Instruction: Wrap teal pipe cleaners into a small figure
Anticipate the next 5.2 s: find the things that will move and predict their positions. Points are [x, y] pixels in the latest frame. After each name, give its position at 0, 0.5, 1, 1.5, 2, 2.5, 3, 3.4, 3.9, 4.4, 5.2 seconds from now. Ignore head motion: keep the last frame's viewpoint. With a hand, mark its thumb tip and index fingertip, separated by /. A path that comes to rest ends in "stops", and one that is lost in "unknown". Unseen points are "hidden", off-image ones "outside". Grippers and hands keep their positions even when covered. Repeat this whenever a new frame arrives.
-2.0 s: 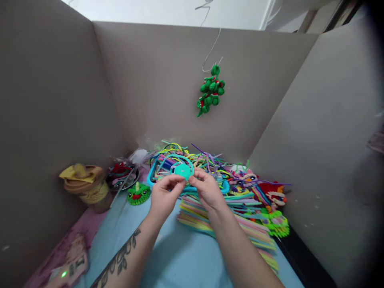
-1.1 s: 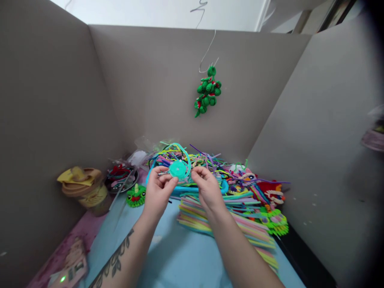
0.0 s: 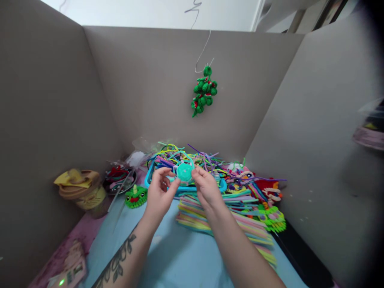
teal pipe cleaner coil with loose tail: [184, 172] [180, 172] [170, 166] [170, 167] [164, 164] [172, 175] [172, 173] [171, 195] [177, 234] [174, 235] [155, 226]
left hand: [179, 182]/[172, 172] [183, 185]/[180, 181] [169, 173]/[164, 172] [169, 176]/[164, 175] [163, 173]/[159, 171] [165, 185]/[161, 183] [168, 184]/[164, 179] [166, 208]/[162, 199] [173, 249]/[170, 238] [173, 250]/[168, 238] [158, 235]/[154, 225]
right hand: [192, 170]/[190, 175] [187, 173]/[185, 179] [185, 176]/[188, 177] [175, 183]/[178, 185] [182, 180]/[183, 179] [195, 171]/[200, 169] [203, 168]/[201, 167] [202, 187]/[202, 186] [182, 245]/[186, 247] [177, 260]/[181, 252] outside

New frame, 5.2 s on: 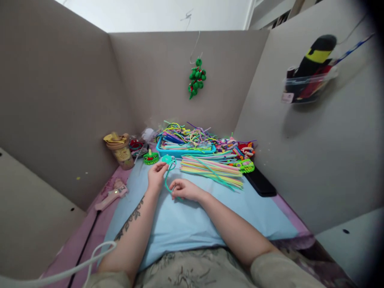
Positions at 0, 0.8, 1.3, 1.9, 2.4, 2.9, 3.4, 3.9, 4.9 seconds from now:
teal pipe cleaner coil with loose tail: [167, 161] [165, 164] [175, 165] [174, 165] [181, 169] [179, 167] [181, 168] [176, 168] [179, 168]
left hand: [169, 166]/[166, 164] [166, 167]/[163, 166] [175, 169]/[173, 168] [174, 170]/[172, 169] [180, 173]/[178, 169] [178, 173]/[178, 170] [180, 175]/[180, 172] [177, 171]/[176, 168] [180, 175]/[178, 172]
right hand: [172, 194]/[171, 189] [175, 183]/[175, 181] [175, 180]/[173, 180] [181, 177]/[178, 172] [185, 174]/[182, 171] [183, 170]/[184, 169] [183, 170]/[184, 174] [180, 174]/[181, 169] [183, 171]/[181, 172]

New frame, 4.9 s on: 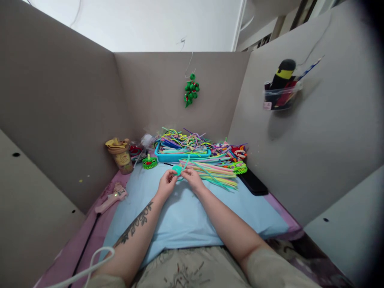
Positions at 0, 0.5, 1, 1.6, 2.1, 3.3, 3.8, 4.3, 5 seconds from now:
left hand: [179, 177]/[176, 174] [176, 173]/[173, 170] [176, 174]/[173, 173] [172, 172]/[167, 167] [177, 175]/[176, 171] [174, 174]/[172, 171] [172, 173]/[170, 171] [177, 175]/[175, 173] [173, 174]/[172, 172]
right hand: [181, 173]/[180, 175] [180, 174]/[182, 176] [183, 171]/[182, 171] [185, 168]/[185, 172] [181, 171]/[181, 173] [191, 169]/[189, 167] [188, 169]/[188, 168] [190, 172]/[193, 171] [180, 178]/[178, 174]

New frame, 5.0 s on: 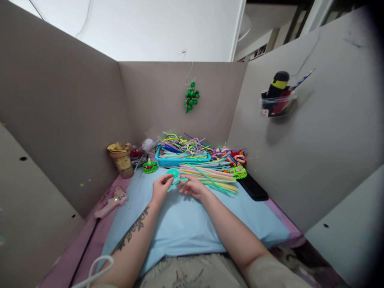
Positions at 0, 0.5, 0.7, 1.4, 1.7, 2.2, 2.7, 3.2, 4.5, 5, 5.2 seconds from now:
right hand: [181, 183]/[179, 178] [177, 185]/[178, 178] [177, 184]/[180, 177] [176, 186]/[179, 188] [171, 193]/[174, 193] [177, 182]/[179, 186] [181, 178]/[179, 178] [182, 178]/[179, 178] [181, 178]/[180, 180] [180, 177]/[182, 178] [181, 177]/[183, 177]

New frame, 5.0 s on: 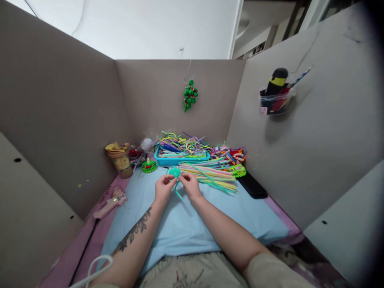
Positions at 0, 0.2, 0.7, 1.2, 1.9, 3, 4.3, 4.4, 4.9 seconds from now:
left hand: [177, 179]/[173, 178] [178, 179]/[174, 178] [178, 179]/[174, 178] [179, 180]/[175, 179] [174, 177]/[171, 176] [177, 179]/[175, 179] [176, 179]/[171, 172] [174, 178]/[168, 171] [178, 180]/[174, 180]
right hand: [179, 176]/[181, 177] [180, 176]/[182, 176] [181, 176]/[180, 176] [181, 176]/[182, 181] [173, 187]/[169, 188] [181, 176]/[182, 178] [184, 174]/[187, 179] [185, 172]/[187, 178] [182, 174]/[183, 179]

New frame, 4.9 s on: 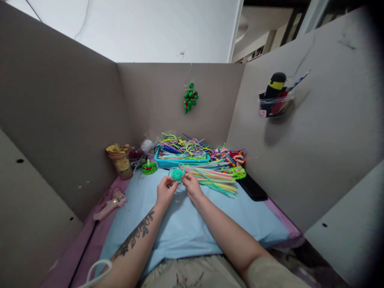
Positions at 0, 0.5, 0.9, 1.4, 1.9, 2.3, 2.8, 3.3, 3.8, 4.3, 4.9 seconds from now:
right hand: [182, 176]/[183, 181] [181, 177]/[183, 183] [181, 177]/[184, 182] [180, 178]/[183, 183] [180, 178]/[183, 183] [181, 177]/[181, 182] [189, 175]/[187, 172] [190, 173]/[188, 174] stops

